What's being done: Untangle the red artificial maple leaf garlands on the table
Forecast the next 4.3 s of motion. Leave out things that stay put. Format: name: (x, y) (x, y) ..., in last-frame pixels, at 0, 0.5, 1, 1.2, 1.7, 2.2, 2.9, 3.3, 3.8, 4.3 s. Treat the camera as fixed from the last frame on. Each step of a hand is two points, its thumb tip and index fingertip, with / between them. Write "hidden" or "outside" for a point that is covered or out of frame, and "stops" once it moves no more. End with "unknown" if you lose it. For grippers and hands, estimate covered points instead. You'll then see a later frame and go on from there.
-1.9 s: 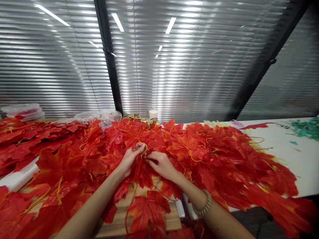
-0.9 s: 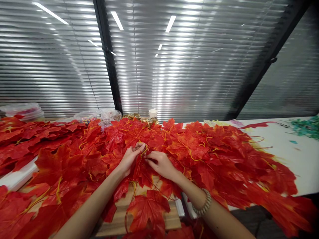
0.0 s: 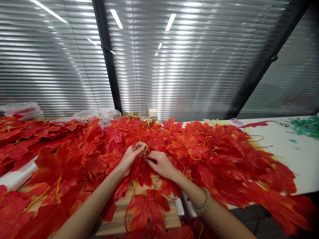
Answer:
left hand: (147, 146)/(144, 147) (147, 146)/(145, 148) (149, 148)/(146, 151) (149, 147)/(147, 151) (150, 148)/(149, 152) stops

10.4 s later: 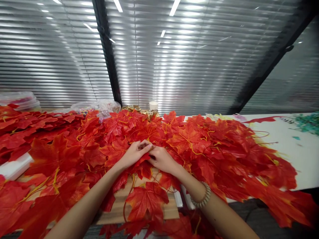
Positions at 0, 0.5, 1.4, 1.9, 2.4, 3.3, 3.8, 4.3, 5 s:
left hand: (154, 146)/(153, 150) (154, 146)/(153, 150) (153, 147)/(154, 150) (153, 146)/(153, 150) (148, 141)/(148, 145) (144, 138)/(145, 139) (145, 138)/(147, 139) (147, 140)/(148, 141) (148, 142)/(148, 141)
right hand: (147, 157)/(144, 158) (148, 157)/(144, 158) (147, 158)/(144, 158) (148, 157)/(145, 159) (146, 155)/(145, 157) (151, 154)/(150, 158) (152, 149)/(145, 147) (151, 149)/(146, 146) (152, 149)/(147, 148)

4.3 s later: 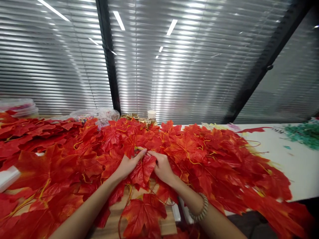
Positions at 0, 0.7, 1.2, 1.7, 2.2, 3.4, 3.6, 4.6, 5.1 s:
red artificial maple leaf garland: (144, 170) (144, 170) (141, 170) (143, 166) (140, 168) (131, 162) (132, 162) (131, 159) (131, 159)
left hand: (146, 149)/(146, 150) (146, 152)/(146, 150) (145, 149)/(146, 152) (146, 150)/(145, 153) (145, 151)/(143, 154) (127, 135)/(126, 141) (130, 137)/(130, 140) stops
right hand: (149, 159)/(144, 155) (150, 158)/(146, 157) (149, 156)/(146, 158) (148, 159)/(144, 160) (147, 158)/(143, 159) (146, 159)/(142, 157) (145, 161)/(141, 160) (146, 161)/(141, 162) (145, 163)/(142, 165)

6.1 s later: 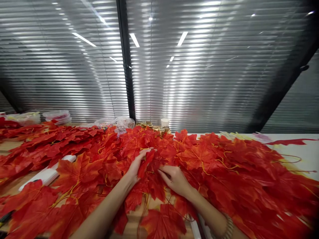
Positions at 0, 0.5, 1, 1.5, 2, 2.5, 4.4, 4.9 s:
red artificial maple leaf garland: (150, 167) (149, 171) (146, 166) (150, 167) (147, 168) (145, 167) (142, 163) (143, 166)
left hand: (149, 152)/(152, 149) (152, 153)/(153, 153) (149, 147)/(146, 148) (151, 149)/(150, 151) (148, 149)/(147, 150) (147, 149)/(145, 148) (142, 149)/(141, 146) (144, 148)/(141, 146)
right hand: (160, 171)/(156, 174) (159, 172)/(157, 176) (158, 172)/(156, 176) (159, 170)/(156, 172) (157, 169)/(154, 172) (156, 170)/(153, 174) (167, 164)/(159, 157) (167, 164)/(159, 156)

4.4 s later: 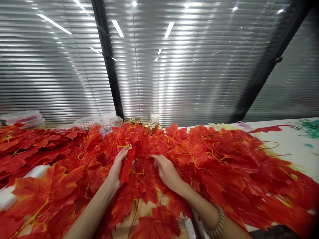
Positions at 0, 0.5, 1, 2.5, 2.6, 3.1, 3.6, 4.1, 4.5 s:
red artificial maple leaf garland: (131, 166) (132, 169) (129, 168) (132, 170) (132, 170) (133, 171) (135, 172) (137, 173) (139, 174)
right hand: (158, 163)/(149, 157) (159, 163)/(150, 155) (151, 166)/(145, 163) (150, 170)/(145, 169) (150, 170)/(145, 170) (149, 172)/(144, 172) (148, 172)/(144, 172) (149, 173)/(144, 173) (149, 173)/(146, 175)

